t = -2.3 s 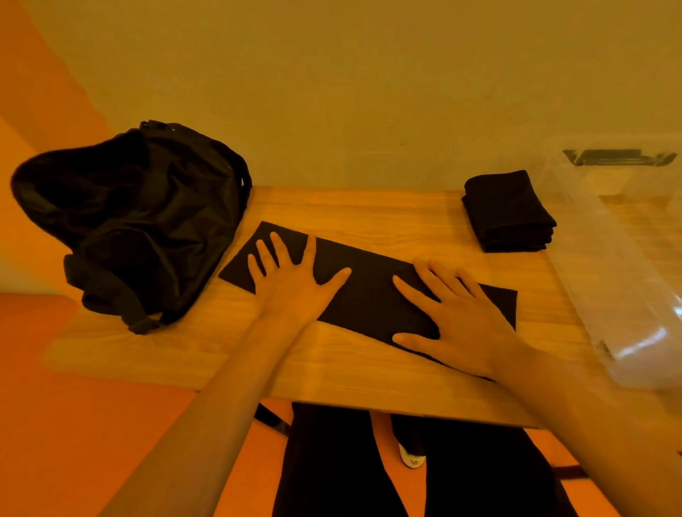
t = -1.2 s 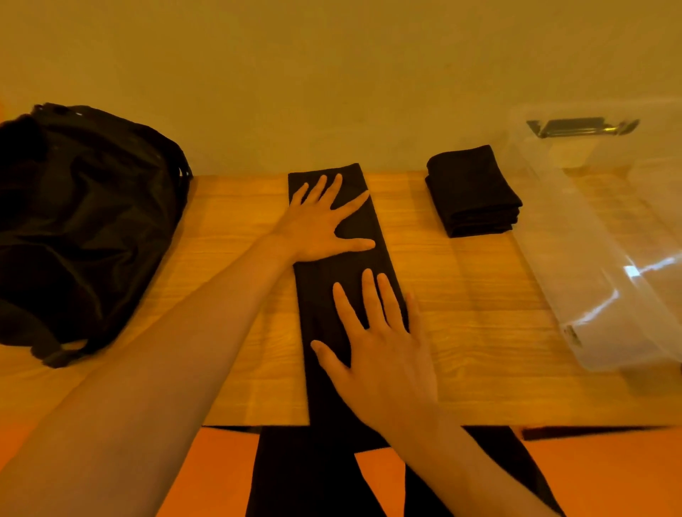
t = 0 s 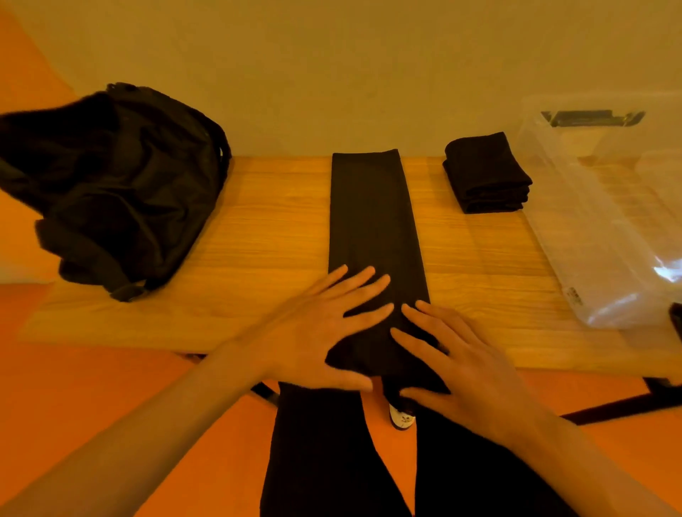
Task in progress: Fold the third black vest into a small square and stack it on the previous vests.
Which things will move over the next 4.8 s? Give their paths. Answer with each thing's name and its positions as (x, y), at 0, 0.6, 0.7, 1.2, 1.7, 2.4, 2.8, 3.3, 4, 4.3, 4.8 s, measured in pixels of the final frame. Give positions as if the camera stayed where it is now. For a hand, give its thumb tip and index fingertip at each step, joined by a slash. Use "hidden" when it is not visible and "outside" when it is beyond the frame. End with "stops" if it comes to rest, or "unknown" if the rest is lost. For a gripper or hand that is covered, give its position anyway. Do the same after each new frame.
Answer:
black vest: (375, 254) (377, 259) (377, 258) (375, 283) (374, 266) (371, 240) (371, 240) (370, 236) (370, 236) (372, 239) (373, 248)
left hand: (375, 377)/(394, 301) (318, 361)/(353, 336) (320, 362)/(354, 335) (336, 395)/(351, 367) (343, 284)/(329, 314) (341, 225)/(324, 253) (341, 221)/(325, 245) (368, 274)/(351, 234) (379, 269)/(342, 218) (380, 280)/(346, 226) (344, 180)/(329, 185)
right hand: (402, 389)/(393, 328) (426, 369)/(412, 340) (426, 369)/(412, 340) (441, 391)/(424, 363) (432, 279)/(422, 285) (404, 227)/(407, 246) (400, 227)/(412, 244) (383, 262)/(385, 231) (390, 257)/(400, 216) (380, 265)/(400, 223) (392, 167)/(400, 190)

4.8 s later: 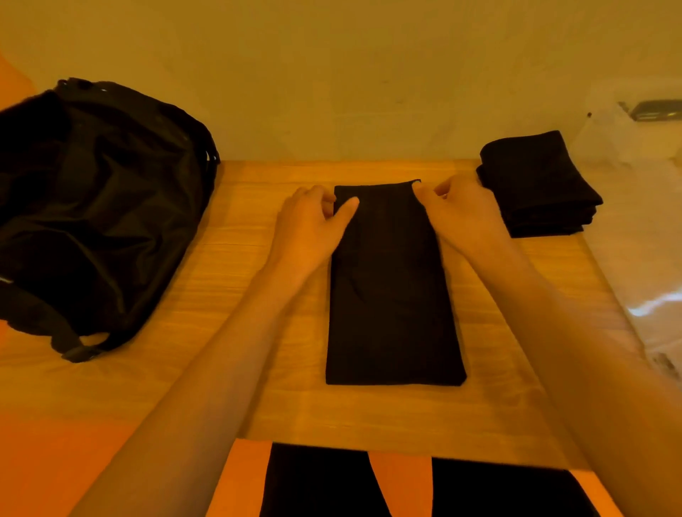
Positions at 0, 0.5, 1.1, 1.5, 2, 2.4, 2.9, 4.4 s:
black vest: (390, 279) (392, 287) (390, 280) (391, 302) (391, 302) (392, 305) (393, 312) (396, 317)
left hand: (354, 197)/(336, 200) (354, 188)/(342, 189) (361, 183)/(351, 168) (355, 246)/(362, 218) (324, 298)/(319, 302) (345, 343)/(336, 356) (340, 348)/(335, 370) (371, 317)/(369, 286)
right hand: (414, 180)/(424, 209) (401, 184)/(427, 186) (407, 180)/(409, 170) (423, 249)/(408, 211) (450, 307)/(459, 313) (437, 342)/(452, 362) (436, 342)/(448, 366) (429, 313)/(428, 278)

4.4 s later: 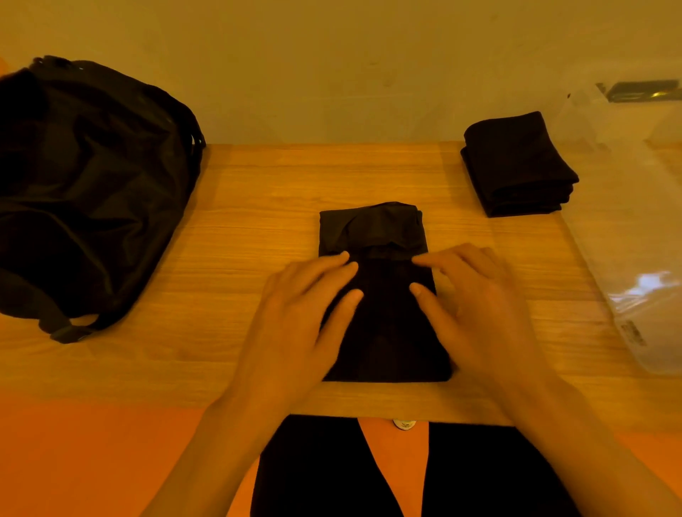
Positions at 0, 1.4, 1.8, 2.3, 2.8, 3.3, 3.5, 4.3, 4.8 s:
left hand: (356, 291)/(355, 263) (347, 236)/(324, 233) (341, 274)/(340, 267) (333, 276)/(330, 263) (365, 237)/(359, 209) (379, 263)/(371, 210) (332, 214)/(342, 190) (305, 290)/(303, 291) (323, 292)/(321, 284)
right hand: (412, 287)/(413, 255) (416, 232)/(428, 224) (410, 269)/(408, 263) (426, 249)/(425, 241) (413, 270)/(422, 241) (377, 247)/(385, 204) (411, 241)/(407, 204) (324, 264)/(305, 259) (320, 279)/(323, 274)

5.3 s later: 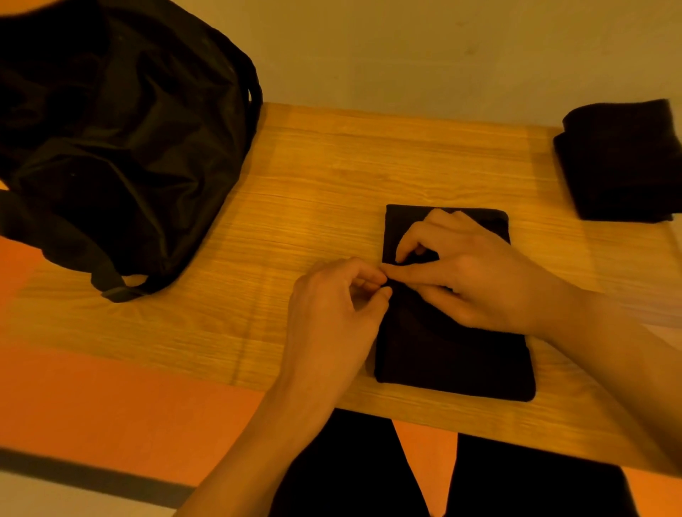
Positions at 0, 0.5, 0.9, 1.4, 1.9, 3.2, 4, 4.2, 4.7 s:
black vest: (452, 302) (454, 301) (459, 301) (461, 299) (453, 299) (505, 406) (473, 316) (470, 310) (473, 310)
left hand: (389, 286)/(388, 277) (384, 268)/(375, 239) (412, 233)/(407, 202) (460, 238)/(428, 175) (463, 259)/(430, 202) (425, 422)/(429, 383) (424, 308)/(402, 256) (405, 297)/(401, 256) (493, 317)/(469, 235)
right hand: (412, 277)/(382, 265) (467, 284)/(466, 235) (510, 253)/(497, 215) (488, 245)/(504, 192) (472, 258)/(477, 204) (607, 504)/(564, 432) (517, 276)/(514, 265) (515, 268)/(513, 259) (507, 268)/(500, 247)

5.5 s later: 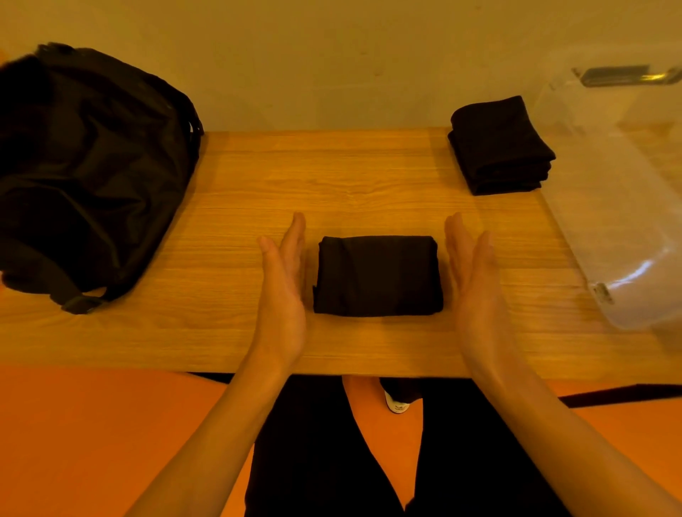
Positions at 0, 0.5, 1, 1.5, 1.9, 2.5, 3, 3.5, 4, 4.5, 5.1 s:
black vest: (378, 276) (361, 277) (365, 279) (375, 276) (377, 277) (377, 278) (374, 281) (375, 281) (385, 280) (377, 282) (379, 282)
left hand: (269, 228)/(300, 212) (340, 273)/(319, 225) (350, 268)/(342, 223) (314, 239)/(308, 240) (332, 291)/(321, 279) (331, 287)/(324, 293) (327, 283)/(327, 301) (384, 270)/(357, 220) (370, 258)/(335, 203) (371, 272)/(342, 226) (392, 273)/(370, 224)
right hand: (476, 229)/(454, 210) (388, 257)/(394, 211) (379, 253)/(384, 211) (398, 236)/(395, 203) (388, 269)/(382, 232) (388, 269)/(382, 235) (380, 268)/(375, 236) (391, 265)/(387, 218) (435, 240)/(420, 199) (389, 262)/(389, 219) (381, 268)/(378, 222)

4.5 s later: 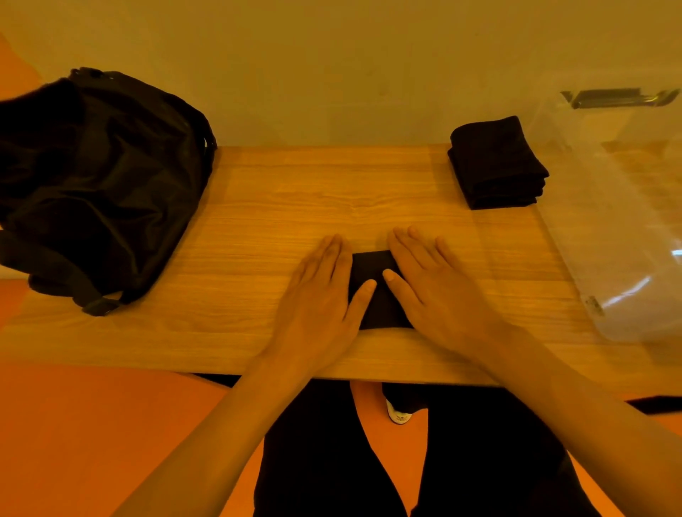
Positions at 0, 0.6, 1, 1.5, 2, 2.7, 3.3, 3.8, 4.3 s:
black vest: (376, 290) (378, 290) (377, 289) (376, 291) (382, 290) (382, 290) (377, 292) (382, 292) (390, 275)
left hand: (370, 280)/(345, 236) (390, 281)/(371, 235) (352, 258)/(337, 223) (342, 264)/(335, 257) (333, 306)/(325, 301) (333, 295)/(323, 279) (362, 299)/(353, 242) (361, 261)/(353, 251) (365, 242)/(363, 236)
right hand: (387, 271)/(389, 231) (380, 276)/(379, 233) (401, 250)/(400, 220) (393, 268)/(398, 263) (396, 265)/(402, 252) (396, 265)/(400, 253) (389, 279)/(393, 232) (400, 266)/(404, 253) (418, 248)/(423, 250)

